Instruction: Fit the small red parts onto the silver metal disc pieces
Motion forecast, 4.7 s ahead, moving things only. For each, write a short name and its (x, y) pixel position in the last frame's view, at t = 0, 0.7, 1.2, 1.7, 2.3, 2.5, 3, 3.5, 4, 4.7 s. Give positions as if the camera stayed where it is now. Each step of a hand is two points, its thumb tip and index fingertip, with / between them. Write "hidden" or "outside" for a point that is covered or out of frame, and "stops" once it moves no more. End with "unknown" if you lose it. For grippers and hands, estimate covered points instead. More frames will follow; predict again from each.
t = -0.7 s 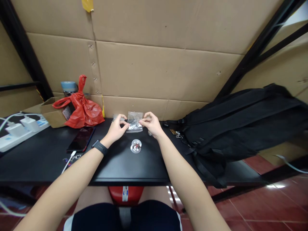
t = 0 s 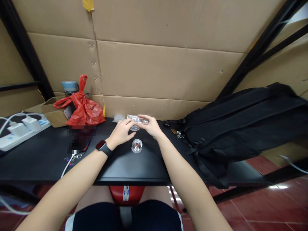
clear plastic bag: (135, 121) (116, 116) (121, 115) (122, 115) (121, 116) (122, 116) (122, 118) (122, 118) hidden hidden
clear plastic bag: hidden (141, 122) (142, 121) (136, 124) (134, 128) (135, 128) (138, 129) (144, 122) (140, 124) (144, 115)
left hand: (135, 133)/(138, 127) (118, 121)/(119, 122) (126, 120)/(124, 121) (124, 119)/(124, 120) (123, 119)/(123, 121) (123, 119)/(123, 121) (123, 120)/(124, 119) (122, 121)/(122, 121) (140, 122)/(138, 115) (139, 131)/(147, 125)
right hand: (137, 125)/(137, 117) (142, 127)/(140, 126) (139, 129)/(138, 127) (137, 129)/(133, 126) (136, 130)/(135, 128) (138, 128)/(136, 127) (141, 122)/(140, 124) (148, 114)/(147, 116) (144, 116)/(146, 115) (145, 119)/(150, 111)

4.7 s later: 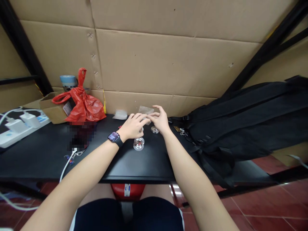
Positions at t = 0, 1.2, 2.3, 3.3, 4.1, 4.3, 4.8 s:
clear plastic bag: (146, 112) hidden (110, 110) (123, 112) (121, 108) (122, 108) (124, 113)
right hand: (147, 116)/(152, 107) (144, 120)/(143, 119) (143, 122)/(141, 122) (144, 122)/(142, 122) (142, 124)/(140, 125) stops

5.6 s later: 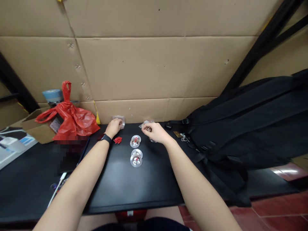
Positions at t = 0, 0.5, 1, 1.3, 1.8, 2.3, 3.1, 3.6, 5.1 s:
silver metal disc: (136, 140) (136, 140) (135, 140) (135, 137) (134, 132) (133, 133) (153, 137) (153, 138) hidden
left hand: (121, 125)/(123, 125) (122, 126)/(123, 122) (121, 125)/(122, 120) (120, 125)/(121, 121) (130, 134)/(132, 132) (132, 135)/(131, 135) (117, 140)/(117, 140) (135, 141)/(137, 143) (132, 141)/(132, 141)
right hand: (144, 131)/(143, 133) (152, 131)/(149, 130) (135, 141)/(135, 141) (137, 137)/(136, 138) (132, 131)/(136, 132) (129, 136)/(133, 132) (154, 141)/(151, 135) (151, 137)/(149, 133) (133, 145)/(133, 142)

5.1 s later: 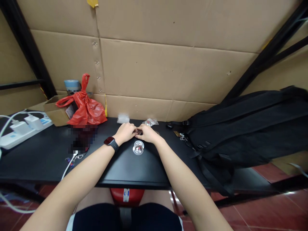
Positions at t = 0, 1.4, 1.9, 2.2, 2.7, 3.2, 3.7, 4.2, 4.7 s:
silver metal disc: (139, 146) (139, 146) (139, 146) (136, 133) (135, 127) (137, 124) (156, 130) (155, 133) (154, 135)
silver metal disc: (138, 150) (138, 150) (138, 150) (138, 150) (138, 150) (138, 150) (138, 150) (138, 150) (141, 142)
silver metal disc: (139, 132) (154, 133) (154, 134) hidden hidden hidden hidden hidden hidden
left hand: (136, 133)/(136, 133) (125, 131)/(125, 129) (142, 152)/(142, 151) (138, 132)/(139, 132) (134, 123)/(135, 121) (135, 125)/(136, 125) (124, 128)/(123, 129) (127, 130)/(128, 129) (139, 142)/(138, 145)
right hand: (136, 137)/(137, 135) (155, 138)/(155, 131) (153, 136)/(151, 130) (140, 139)/(140, 131) (135, 133)/(135, 123) (135, 129)/(134, 120) (155, 134)/(155, 129) (154, 138)/(153, 131) (148, 131)/(147, 126)

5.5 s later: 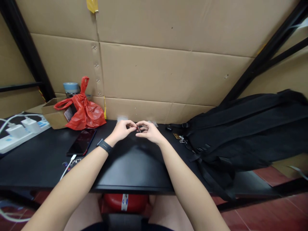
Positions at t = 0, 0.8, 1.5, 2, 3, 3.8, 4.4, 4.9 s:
clear plastic bag: (148, 125) (148, 125) (146, 126) (139, 131) (138, 142) (138, 128) (139, 123) (138, 121)
silver metal disc: (139, 128) (154, 135) hidden hidden hidden (154, 136) stops
stacked silver metal discs: hidden hidden hidden (140, 132) (138, 139) (136, 148) stops
left hand: (136, 127)/(135, 128) (122, 130)/(121, 132) (120, 127)/(122, 129) (122, 128)/(123, 130) (136, 139)/(138, 130) (135, 126)/(132, 120) (138, 135)/(145, 131) (137, 128)/(139, 127)
right hand: (137, 135)/(137, 126) (154, 141)/(152, 134) (145, 134)/(145, 130) (139, 137)/(137, 134) (139, 132)/(138, 134) (142, 127)/(144, 119) (141, 127)/(141, 121) (143, 122)/(145, 114)

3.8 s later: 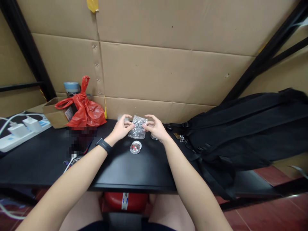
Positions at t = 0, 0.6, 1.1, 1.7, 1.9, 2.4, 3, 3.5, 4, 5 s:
clear plastic bag: (138, 128) (139, 122) (138, 121) (139, 121) (128, 118) (126, 116) (126, 117) (127, 117) (123, 120) (123, 120)
clear plastic bag: (152, 123) (152, 123) (152, 123) (152, 123) (152, 123) (152, 123) (154, 124) (157, 125) (159, 126) (140, 130)
stacked silver metal discs: hidden hidden hidden hidden hidden (153, 122) hidden hidden hidden (139, 135)
left hand: (136, 126)/(132, 120) (139, 134)/(145, 130) (137, 127)/(139, 126) (136, 129)/(139, 129) (128, 123)/(129, 124) (129, 121)/(126, 123) (125, 122)/(126, 117) (125, 121)/(126, 120) (124, 127)/(127, 127) (135, 138)/(136, 139)
right hand: (142, 126)/(144, 118) (141, 127)/(141, 121) (143, 122)/(145, 113) (143, 123)/(145, 116) (147, 121)/(147, 116) (155, 125)/(153, 127) (157, 128)/(156, 125) (159, 127)/(159, 127) (162, 124)/(161, 125) (143, 125)/(140, 127)

